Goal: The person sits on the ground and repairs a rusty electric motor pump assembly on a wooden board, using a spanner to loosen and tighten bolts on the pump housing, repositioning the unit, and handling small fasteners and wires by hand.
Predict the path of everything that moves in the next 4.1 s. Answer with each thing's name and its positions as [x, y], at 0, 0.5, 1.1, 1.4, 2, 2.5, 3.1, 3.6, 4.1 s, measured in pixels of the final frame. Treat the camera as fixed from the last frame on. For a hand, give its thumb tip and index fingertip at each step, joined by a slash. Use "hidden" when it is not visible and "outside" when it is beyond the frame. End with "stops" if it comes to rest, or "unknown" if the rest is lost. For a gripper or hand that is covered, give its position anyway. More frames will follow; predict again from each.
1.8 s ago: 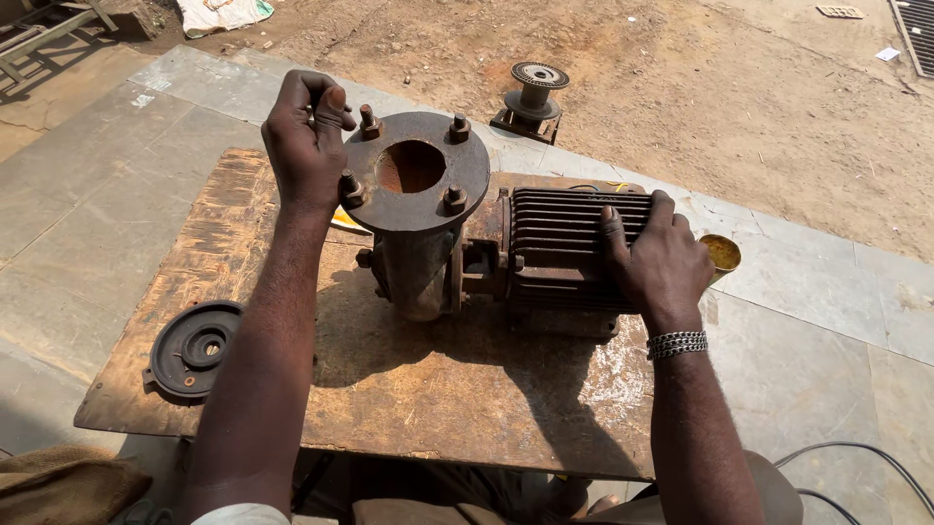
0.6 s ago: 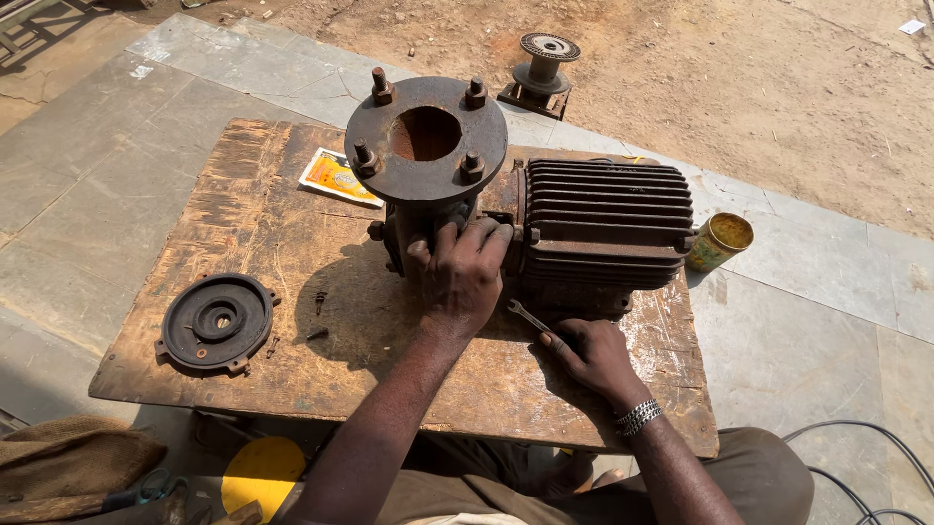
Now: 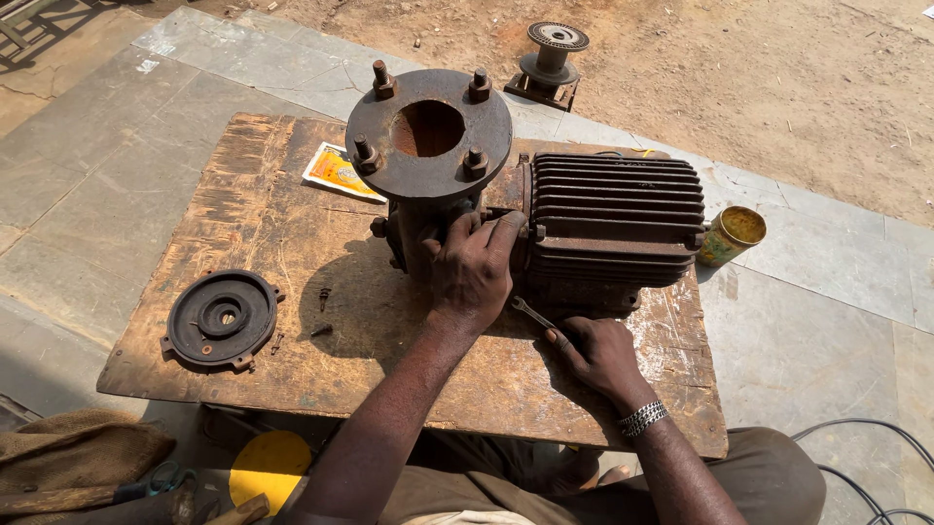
small steel spanner: [537, 318] [545, 317] [544, 315] [543, 315] [542, 316] [543, 316] [545, 313] [693, 225] [693, 157]
left hand: [500, 237]/[517, 214] [509, 236]/[511, 233] [508, 228]/[508, 231] [508, 226]/[508, 234] [503, 229]/[502, 239] [506, 230]/[503, 241] [509, 226]/[509, 233] [451, 206]/[373, 134] [475, 214]/[416, 154]
right hand: [549, 336]/[561, 333] [555, 333]/[567, 334] [555, 333]/[568, 330] [554, 332]/[567, 331] [554, 334]/[567, 332] [555, 334]/[566, 333] [557, 331]/[567, 328] [679, 238]/[668, 235] [694, 164]/[694, 166]

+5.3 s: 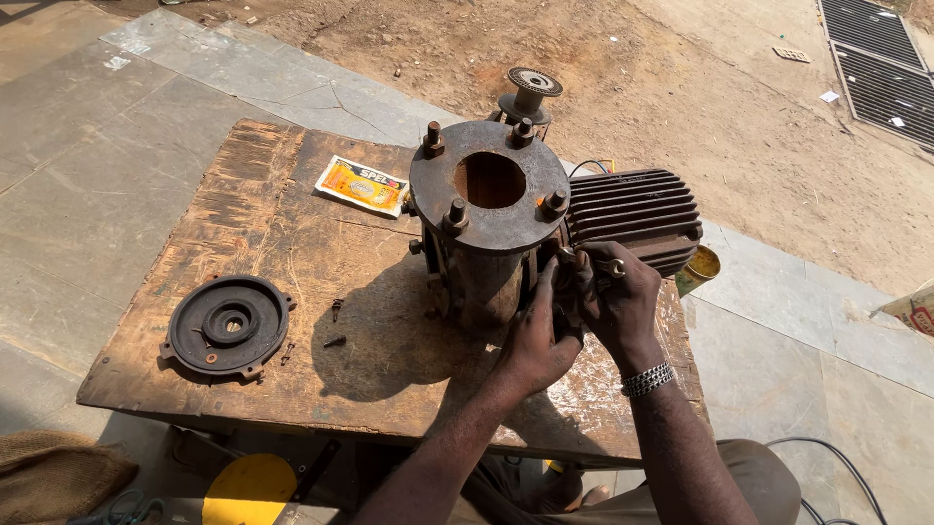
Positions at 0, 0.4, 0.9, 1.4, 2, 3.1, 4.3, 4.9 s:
small steel spanner: [590, 261] [575, 277] [573, 294] [572, 337] [550, 350] [547, 351] [562, 341] [562, 341]
small rusty bolt: hidden hidden hidden hidden hidden [520, 269] [590, 367] [591, 372]
left hand: [571, 339]/[548, 251] [567, 347]/[543, 253] [565, 345]/[540, 258] [550, 281]/[555, 252] [534, 270]/[529, 262] [523, 280]/[518, 272] [606, 377]/[611, 362] [608, 386]/[616, 375]
right hand: [578, 255]/[578, 248] [574, 284]/[578, 270] [571, 304]/[576, 303] [576, 347]/[578, 326] [559, 358]/[559, 338] [553, 359]/[556, 348] [605, 371]/[604, 363] [609, 376]/[605, 370]

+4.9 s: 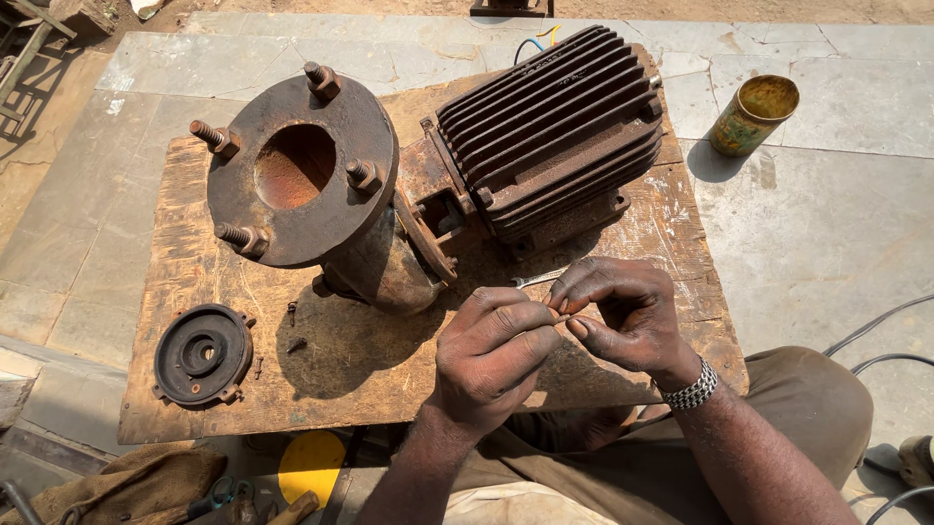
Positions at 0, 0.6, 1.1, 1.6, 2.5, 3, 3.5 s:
small rusty bolt: [559, 316] [556, 317] [557, 318] [448, 327] [312, 338] hidden hidden
left hand: [560, 341]/[559, 332] [562, 354]/[564, 339] [559, 346]/[559, 335] [411, 352]/[402, 342] [293, 327]/[282, 313] [308, 349]/[306, 334] [345, 344]/[334, 327]
right hand: [570, 324]/[568, 315] [575, 333]/[567, 316] [570, 326]/[565, 316] [567, 281]/[559, 267] [593, 263]/[607, 233] [583, 265]/[599, 235] [578, 272]/[588, 245]

